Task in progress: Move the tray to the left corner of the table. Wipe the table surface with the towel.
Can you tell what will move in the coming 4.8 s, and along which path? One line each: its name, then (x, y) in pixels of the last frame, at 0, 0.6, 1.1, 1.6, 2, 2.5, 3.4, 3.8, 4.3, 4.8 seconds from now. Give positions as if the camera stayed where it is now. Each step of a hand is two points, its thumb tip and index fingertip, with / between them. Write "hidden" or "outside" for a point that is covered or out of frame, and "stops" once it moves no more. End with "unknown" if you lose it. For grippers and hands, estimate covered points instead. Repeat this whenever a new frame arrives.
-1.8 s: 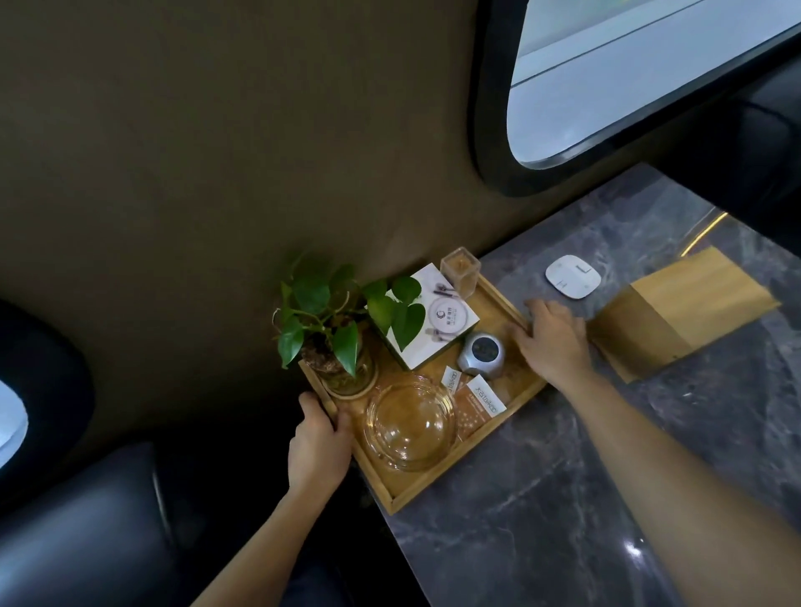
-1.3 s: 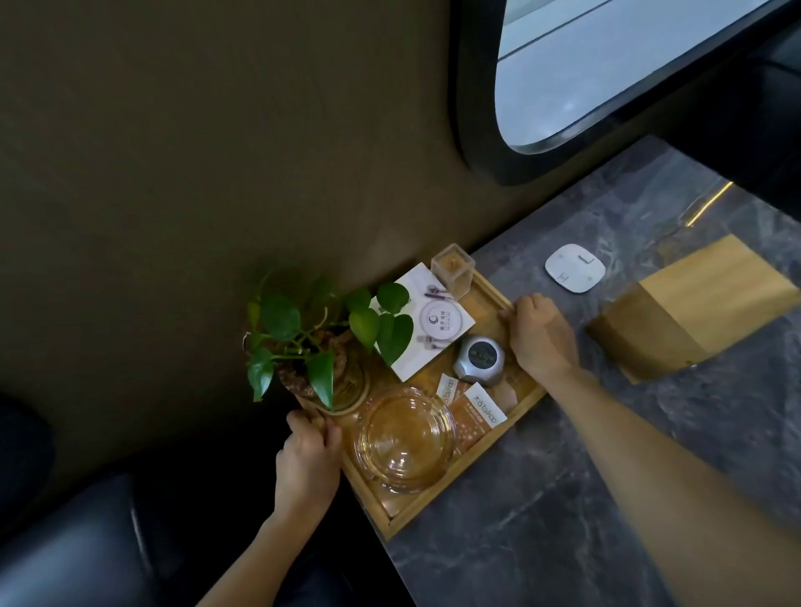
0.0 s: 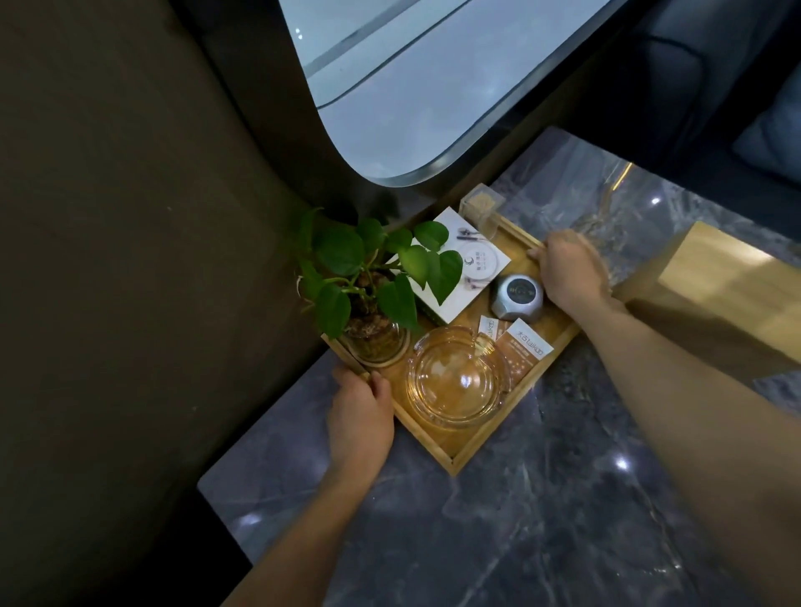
left hand: (374, 368)/(365, 374) (391, 380)/(370, 392) (512, 462)/(483, 412) outside/(764, 576) outside outside outside outside outside outside
right hand: (531, 244)/(547, 248) (537, 288)/(555, 241) (655, 458)/(708, 395) outside outside outside outside outside outside outside

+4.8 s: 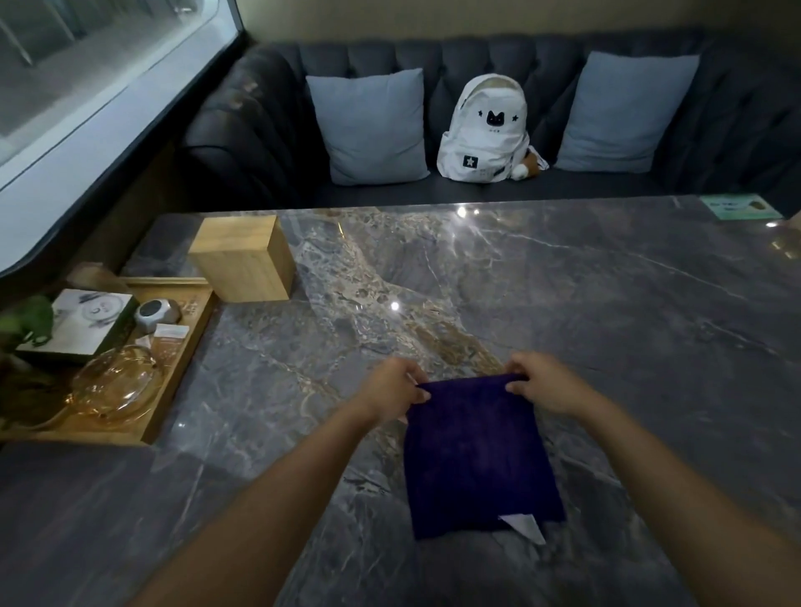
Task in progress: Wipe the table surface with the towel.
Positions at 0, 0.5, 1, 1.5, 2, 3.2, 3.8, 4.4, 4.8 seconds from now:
purple towel: (478, 457) (478, 449) (472, 447) (454, 453) (394, 460) (257, 443) (286, 428) (303, 384) (319, 382)
left hand: (424, 394)/(427, 390) (429, 380)/(427, 376) (394, 363)/(396, 366) (205, 447)/(202, 426) (182, 465)/(176, 427) stops
right hand: (503, 386)/(502, 383) (396, 428)/(464, 381) (437, 400)/(465, 377) (428, 401)/(462, 384) (379, 404)/(413, 386) (228, 456)/(224, 425) (327, 386)/(310, 408) (298, 399)/(311, 362) (300, 367)/(365, 341)

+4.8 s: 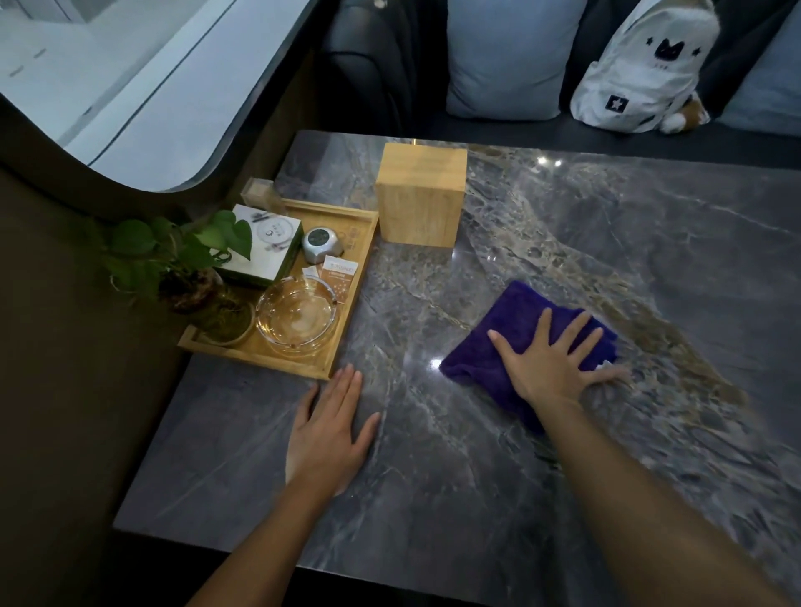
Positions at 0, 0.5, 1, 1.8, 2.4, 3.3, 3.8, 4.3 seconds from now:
purple towel: (528, 353) (469, 393) (624, 470) (636, 471) (665, 435) (599, 438) (611, 440) (591, 426)
left hand: (376, 410)/(355, 370) (376, 413)/(357, 368) (375, 417)/(355, 372) (556, 396)/(542, 369) (603, 359)/(613, 352) (501, 480)/(523, 477) (508, 432)/(530, 430) (516, 392)/(502, 397)
right hand: (488, 328)/(548, 309) (422, 391)/(456, 335) (577, 457)/(605, 396) (630, 438)/(652, 366) (683, 425)/(688, 398) (640, 507)/(605, 484) (637, 440)/(618, 412) (616, 408)/(620, 378)

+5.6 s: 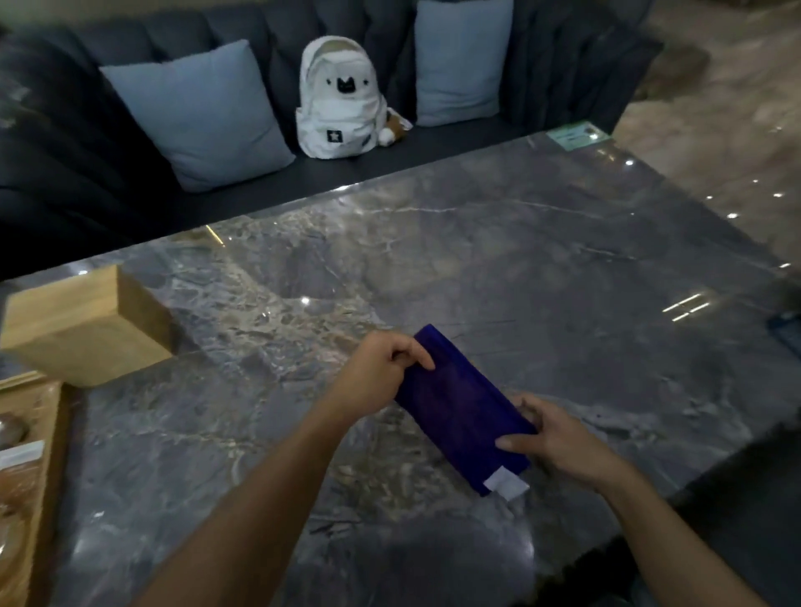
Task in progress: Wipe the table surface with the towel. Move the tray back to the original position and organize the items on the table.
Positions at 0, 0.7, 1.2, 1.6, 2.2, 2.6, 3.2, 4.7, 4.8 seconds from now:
wooden tray with plant and small items: (25, 488) (25, 488) (25, 488) (25, 488) (25, 488) (25, 488) (25, 505) outside outside
purple towel: (461, 411) (517, 389) (512, 387) (502, 389) (467, 403) hidden hidden hidden hidden
left hand: (403, 354)/(430, 369) (466, 362)/(473, 348) (488, 373)/(476, 343) (435, 369)/(419, 341) (136, 465)/(113, 438) outside outside outside outside
right hand: (489, 442)/(493, 419) (531, 407)/(537, 385) (534, 411)/(524, 391) (500, 392)/(506, 348) (248, 436)/(263, 371) (19, 476)/(20, 404) outside outside outside

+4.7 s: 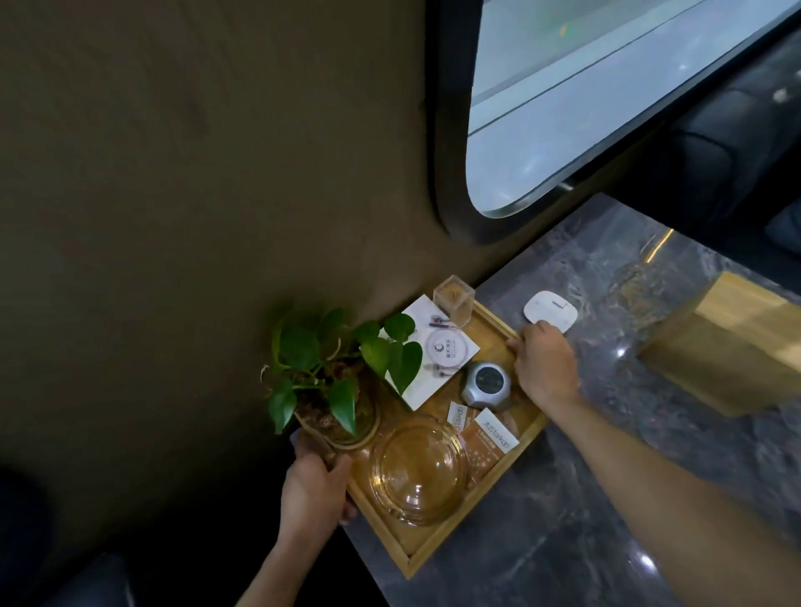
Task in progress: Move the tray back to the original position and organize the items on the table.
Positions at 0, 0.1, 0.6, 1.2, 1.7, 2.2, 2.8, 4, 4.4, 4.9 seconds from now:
wooden tissue box: (726, 344) (726, 344) (726, 344) (726, 344) (726, 344) (726, 344) (729, 346) (659, 392) (646, 398) (645, 397)
left hand: (345, 448)/(330, 436) (339, 457)/(320, 442) (328, 468)/(310, 447) (349, 497)/(330, 498) (545, 425)/(523, 409) (711, 309)/(684, 319) (778, 274)/(744, 284) (652, 382)/(616, 327) (684, 419)/(629, 351) (658, 366)/(605, 322)
right hand: (514, 334)/(524, 341) (508, 344)/(518, 352) (498, 356)/(506, 364) (508, 359)/(517, 338) (635, 374)/(647, 355) outside outside/(792, 331) (714, 382)/(698, 367) (683, 367)/(671, 347) (704, 394)/(751, 392)

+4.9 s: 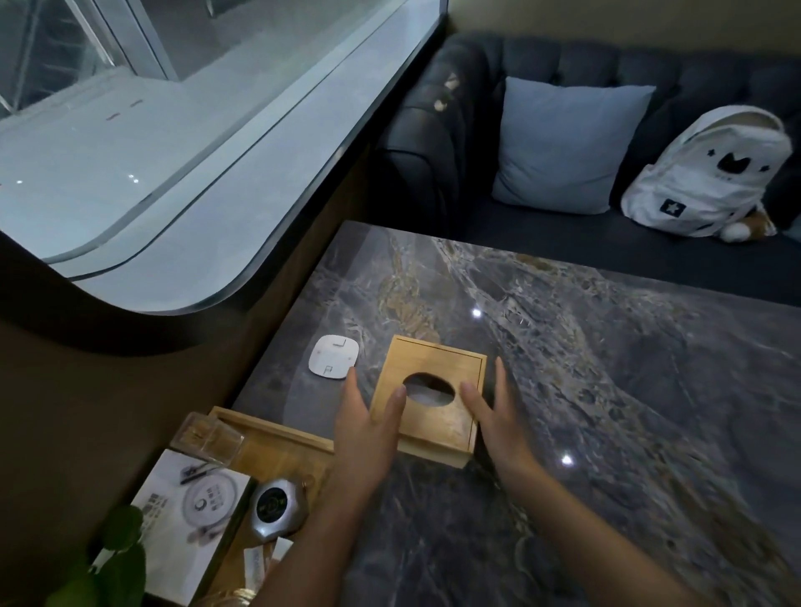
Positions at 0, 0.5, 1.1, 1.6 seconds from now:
wooden tissue box: (429, 398) (367, 372) (310, 370) (270, 365)
left hand: (405, 382)/(360, 356) (336, 369)/(324, 350) (280, 364)/(250, 342) (308, 383)/(297, 348)
right hand: (456, 379)/(492, 353) (377, 357)/(416, 335) (342, 346)/(371, 325) (309, 350)/(302, 340)

